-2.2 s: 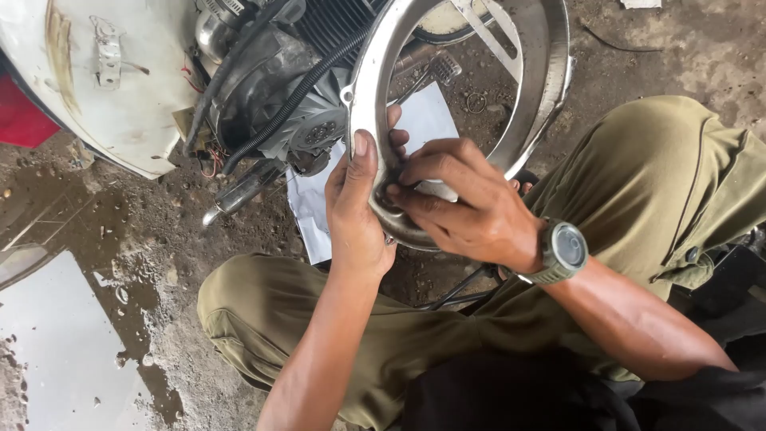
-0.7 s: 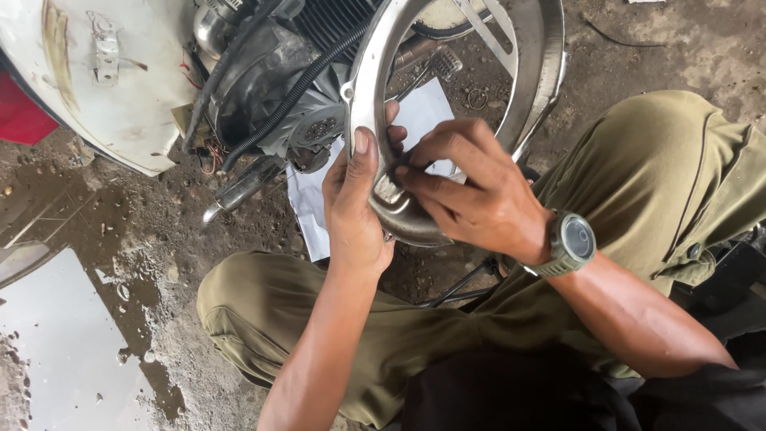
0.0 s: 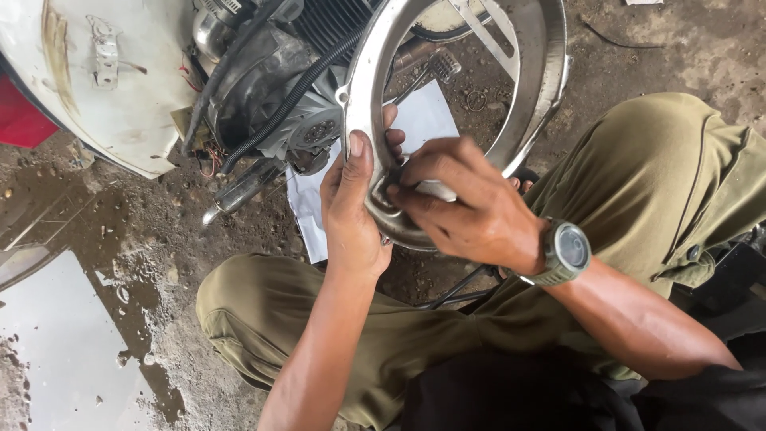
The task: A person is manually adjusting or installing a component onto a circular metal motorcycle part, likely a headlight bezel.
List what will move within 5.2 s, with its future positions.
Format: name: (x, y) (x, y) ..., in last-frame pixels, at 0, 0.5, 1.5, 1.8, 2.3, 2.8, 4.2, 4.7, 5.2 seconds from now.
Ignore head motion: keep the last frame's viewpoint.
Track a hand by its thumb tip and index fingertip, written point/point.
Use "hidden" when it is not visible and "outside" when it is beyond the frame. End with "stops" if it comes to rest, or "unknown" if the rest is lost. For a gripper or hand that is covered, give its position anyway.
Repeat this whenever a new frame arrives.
small dark piece of sandpaper: (395, 177) (421, 154) (397, 175) (394, 172) (395, 173) (393, 172) (387, 188) stops
left hand: (357, 144)/(387, 117) (346, 145)/(384, 113) (359, 139)/(399, 124) (351, 141)/(392, 118) (346, 140)/(391, 120) (360, 141)/(398, 118) (359, 142)/(398, 119) (367, 143)/(402, 121) (360, 141)/(397, 116)
right hand: (397, 195)/(401, 198) (430, 163)/(428, 149) (404, 187)/(389, 186) (393, 189)/(393, 186) (397, 190)/(391, 185) (395, 188)/(392, 186) (400, 203)/(388, 200) (402, 204)/(383, 191) (400, 208)/(386, 197)

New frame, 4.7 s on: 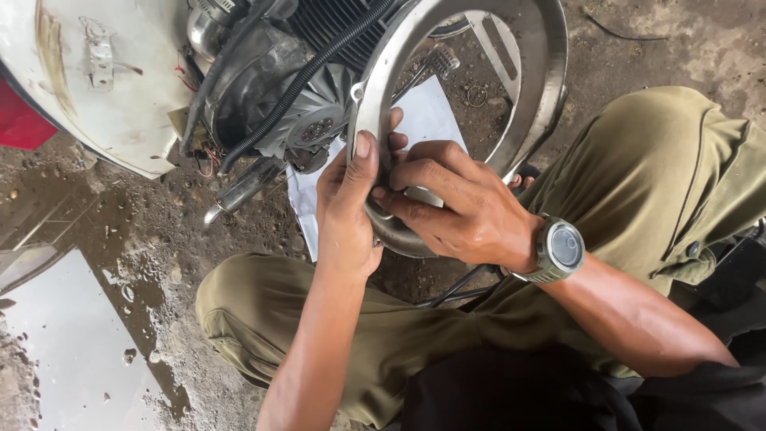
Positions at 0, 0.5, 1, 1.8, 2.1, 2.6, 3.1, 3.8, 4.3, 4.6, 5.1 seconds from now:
shiny metal ring cover: (458, 108) (455, 105) (457, 108) (446, 100) (457, 101) (475, 102) (471, 97) (490, 102) (486, 97) stops
small dark piece of sandpaper: (383, 181) (386, 186) (389, 175) (414, 149) (416, 151) (408, 150) (393, 170) (396, 159) (416, 160) (400, 169) (396, 173)
left hand: (363, 142)/(400, 119) (355, 140)/(395, 115) (362, 141)/(399, 114) (333, 142)/(369, 109) (337, 144)/(377, 106) (333, 145)/(382, 124) (336, 156)/(367, 179) (359, 155)/(338, 208) (330, 160)/(316, 202) (344, 161)/(336, 204) (342, 160)/(330, 212)
right hand: (399, 203)/(379, 191) (397, 208)/(383, 196) (397, 190)/(391, 191) (425, 150)/(417, 144) (424, 155)/(418, 143) (414, 165)/(404, 163) (406, 176)/(398, 169) (408, 163)/(400, 153) (417, 169)/(418, 147) (402, 180)/(399, 160) (404, 181)/(396, 164)

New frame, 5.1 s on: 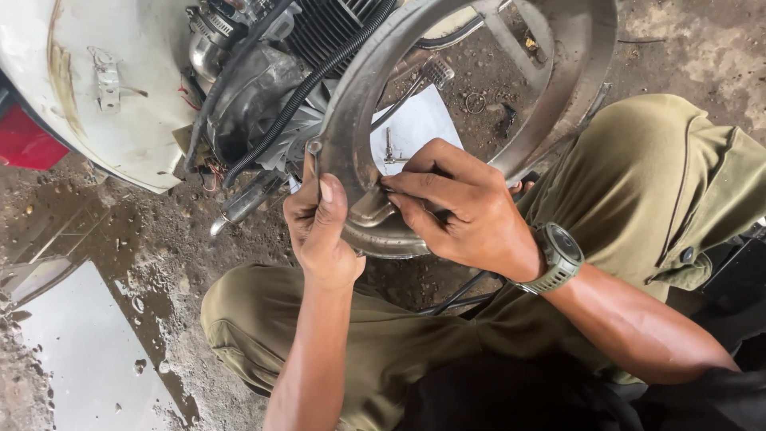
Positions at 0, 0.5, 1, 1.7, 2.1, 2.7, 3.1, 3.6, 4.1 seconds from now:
shiny metal ring cover: (466, 113) (477, 114) (467, 111) (462, 102) (464, 95) (483, 100) (398, 71) (414, 68) (426, 68)
small dark piece of sandpaper: (387, 187) (389, 176) (387, 178) (403, 172) (420, 144) (415, 145) (411, 145) (393, 157) (396, 155)
left hand: (333, 178)/(324, 226) (351, 178)/(369, 213) (334, 175)/(330, 223) (314, 174)/(343, 121) (344, 191)/(338, 123) (307, 261)/(353, 166) (267, 257)/(277, 159) (296, 276)/(315, 174) (316, 281)/(340, 179)
right hand: (395, 195)/(386, 179) (399, 182)/(391, 170) (392, 185)/(382, 172) (404, 180)/(402, 160) (427, 153)/(428, 138) (434, 148)/(435, 129) (409, 161)/(400, 156) (398, 177)/(379, 171) (406, 171)/(387, 168)

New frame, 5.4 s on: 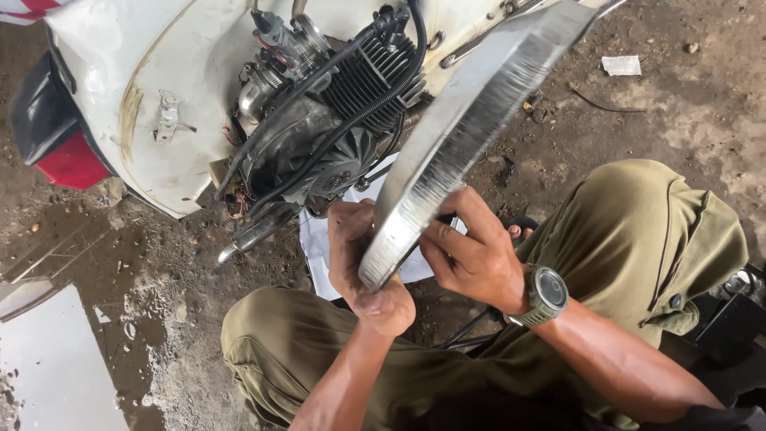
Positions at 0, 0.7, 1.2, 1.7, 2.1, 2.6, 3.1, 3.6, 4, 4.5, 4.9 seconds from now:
small dark piece of sandpaper: hidden hidden hidden (418, 206) (414, 211) (415, 208) (414, 205) (412, 203) (411, 207) (410, 213) (400, 227)
left hand: (364, 315)/(382, 219) (354, 321)/(381, 224) (361, 315)/(386, 218) (344, 314)/(378, 222) (360, 302)/(383, 215) (350, 305)/(383, 214) (363, 290)/(384, 211) (348, 288)/(380, 213) (357, 296)/(384, 213) (346, 294)/(379, 213) (356, 291)/(382, 215)
right hand: (423, 225)/(418, 230) (429, 219)/(427, 225) (417, 235)/(413, 234) (425, 218)/(412, 212) (414, 226)/(403, 220) (424, 218)/(407, 213) (413, 230)/(398, 224) (421, 219)/(406, 215) (413, 228)/(398, 224) (421, 228)/(403, 228) (408, 247)/(388, 246)

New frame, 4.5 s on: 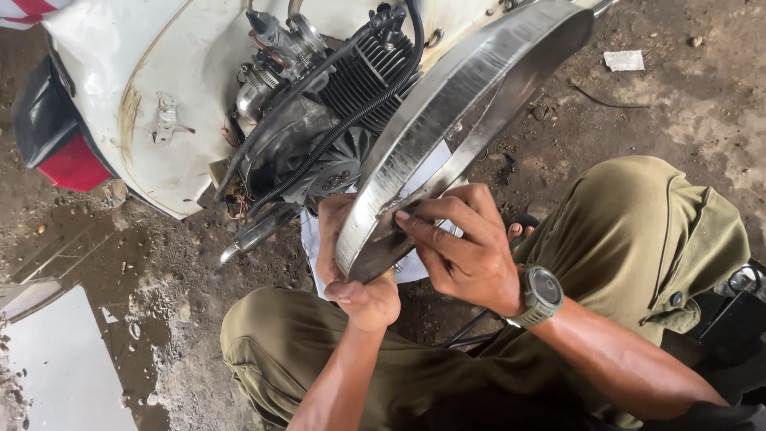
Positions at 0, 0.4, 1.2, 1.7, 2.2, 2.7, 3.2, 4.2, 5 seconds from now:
shiny metal ring cover: (462, 136) (467, 136) (463, 141) (472, 130) (454, 124) (451, 129) (463, 134) (447, 135) (443, 135)
small dark piece of sandpaper: (406, 212) (395, 226) (400, 227) (395, 227) (399, 222) (402, 219) (407, 213) (416, 201) hidden
left hand: (340, 294)/(374, 212) (349, 291)/(377, 214) (334, 289)/(367, 218) (327, 282)/(351, 213) (326, 288)/(366, 216) (331, 297)/(363, 218) (351, 317)/(377, 223) (324, 328)/(369, 221) (336, 331)/(364, 228)
right hand: (416, 227)/(399, 227) (403, 246)/(383, 245) (411, 244)/(391, 242) (403, 246)/(384, 245) (408, 239)/(388, 234) (412, 236)/(395, 234) (413, 237)/(400, 240) (421, 211)/(411, 210) (429, 212)/(425, 221)

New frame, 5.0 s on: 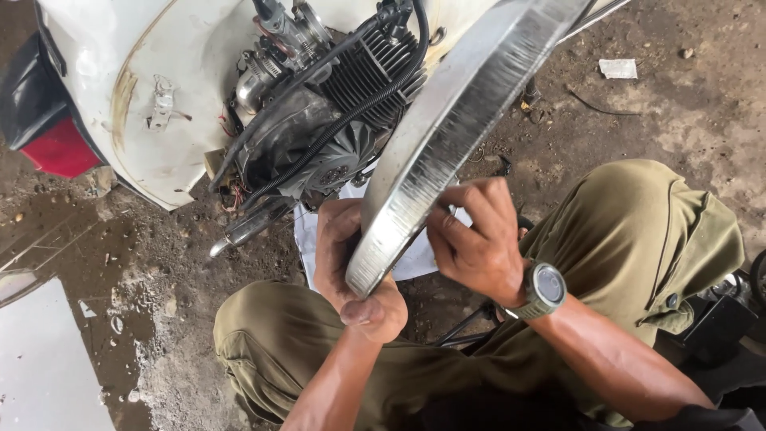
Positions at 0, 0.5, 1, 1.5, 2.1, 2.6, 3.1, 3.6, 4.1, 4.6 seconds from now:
shiny metal ring cover: (461, 129) (465, 132) (467, 133) (468, 138) (439, 123) (472, 114) (426, 115) (448, 119) (451, 123) (446, 124)
small dark piece of sandpaper: hidden hidden hidden hidden (478, 158) (492, 151) (485, 157) (442, 198) (429, 196) (419, 196)
left hand: (347, 323)/(374, 221) (353, 321)/(379, 224) (357, 323)/(382, 221) (363, 315)/(384, 216) (290, 269)/(358, 190) (357, 266)/(359, 202) (322, 269)/(364, 181) (351, 290)/(379, 193) (358, 307)/(385, 194) (366, 311)/(371, 186)
right hand: (435, 209)/(431, 218) (438, 209)/(430, 215) (437, 211)/(434, 218) (431, 212)/(434, 221) (490, 154)/(477, 151) (502, 147)/(490, 144) (497, 156)/(490, 151) (447, 203)/(452, 189) (428, 210)/(428, 200) (421, 209)/(415, 199)

